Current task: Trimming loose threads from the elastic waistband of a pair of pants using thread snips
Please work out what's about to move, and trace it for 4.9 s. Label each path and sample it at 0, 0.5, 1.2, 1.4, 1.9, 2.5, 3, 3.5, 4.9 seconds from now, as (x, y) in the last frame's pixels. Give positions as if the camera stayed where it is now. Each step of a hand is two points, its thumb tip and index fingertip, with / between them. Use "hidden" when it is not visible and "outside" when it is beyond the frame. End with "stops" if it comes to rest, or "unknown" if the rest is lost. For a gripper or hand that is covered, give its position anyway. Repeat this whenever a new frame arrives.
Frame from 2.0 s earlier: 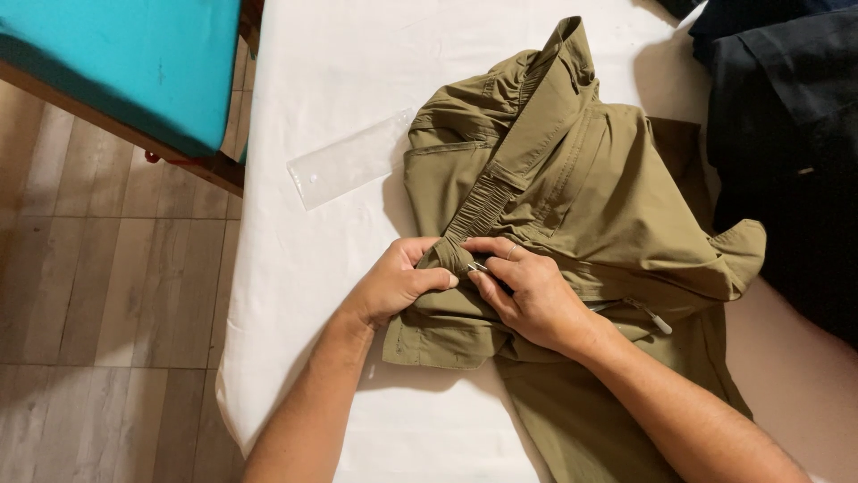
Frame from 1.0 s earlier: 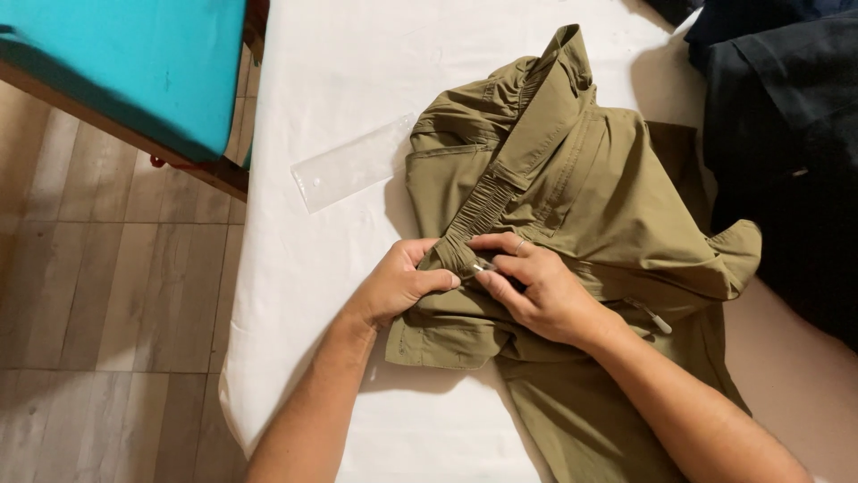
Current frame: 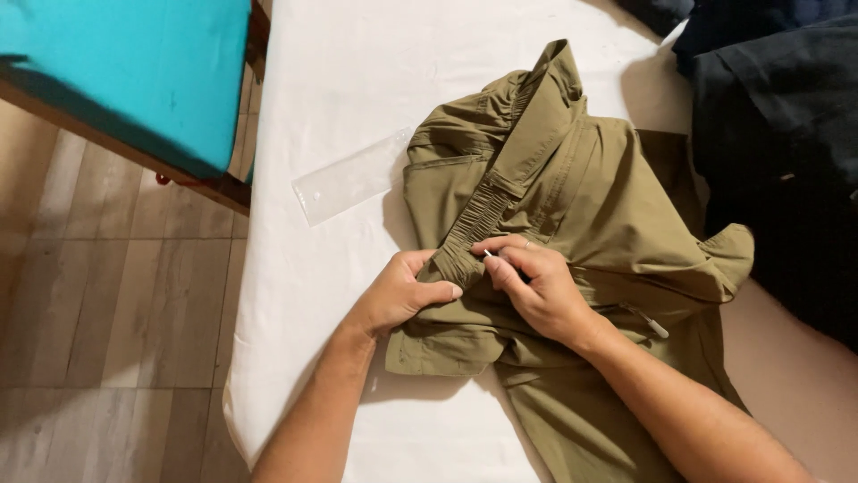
black-handled thread snips: (499, 262) (494, 297) (498, 293) (500, 293) (501, 292) (503, 292) stops
left hand: (465, 289)/(475, 272) (472, 279)/(454, 286) (480, 276)/(463, 283) (481, 274)/(467, 281) (484, 275)/(470, 279) (482, 274)/(470, 278) (470, 276)/(467, 275) stops
right hand: (494, 258)/(500, 287) (474, 302)/(497, 311) (478, 294)/(504, 303) (478, 296)/(506, 304) (480, 295)/(506, 303) (481, 295)/(507, 303) (482, 300)/(511, 299) stops

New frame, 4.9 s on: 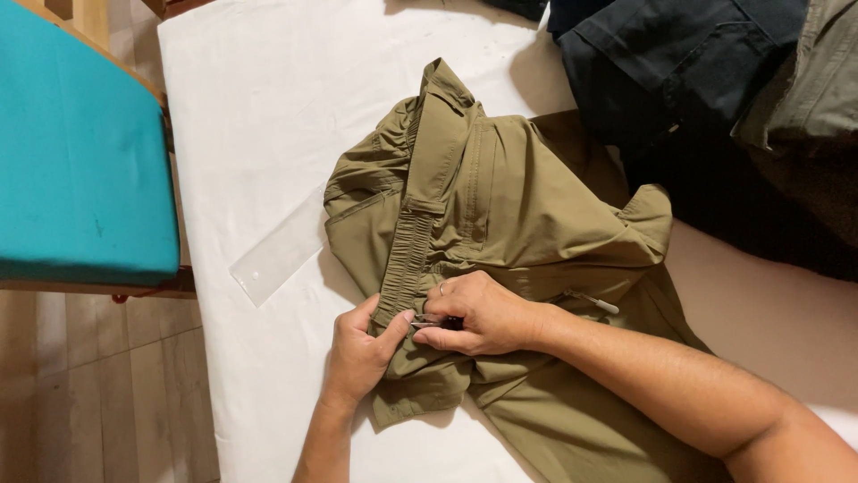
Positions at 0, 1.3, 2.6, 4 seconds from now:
black-handled thread snips: (441, 323) (486, 220) (517, 215) (554, 259)
left hand: (409, 313)/(412, 310) (400, 299)/(399, 307) (395, 302)/(393, 303) (423, 224)/(422, 199)
right hand: (419, 339)/(446, 328) (469, 225)/(486, 255) (500, 223)/(535, 232) (557, 288)/(550, 267)

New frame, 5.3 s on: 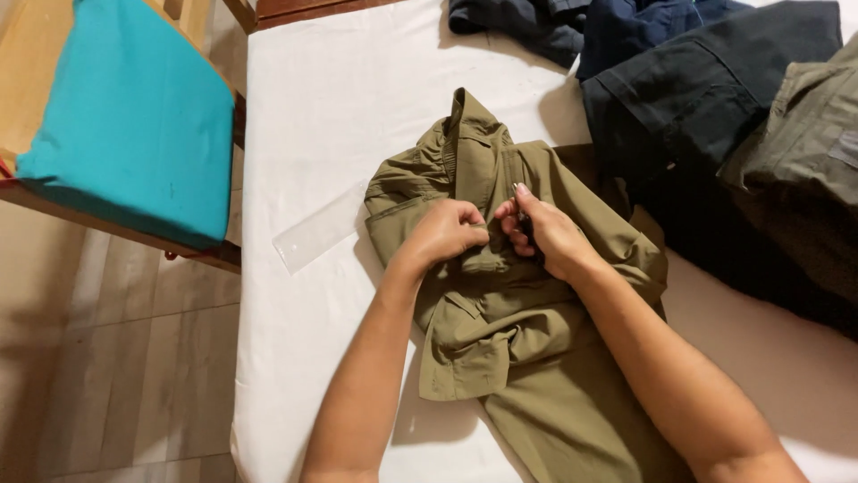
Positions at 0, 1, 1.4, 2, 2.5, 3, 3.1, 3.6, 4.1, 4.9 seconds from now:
black-handled thread snips: (523, 217) (526, 232) (507, 248) (526, 239) (530, 262) (528, 264) stops
left hand: (489, 240)/(483, 234) (470, 235)/(471, 242) (487, 229)/(488, 233) (486, 235)/(487, 236) stops
right hand: (522, 184)/(499, 213) (538, 192)/(497, 210) (516, 211)/(489, 242) (526, 216)/(500, 248) (509, 232)/(503, 260) (503, 239)/(501, 262) (502, 238)/(501, 263) (500, 239)/(499, 264) stops

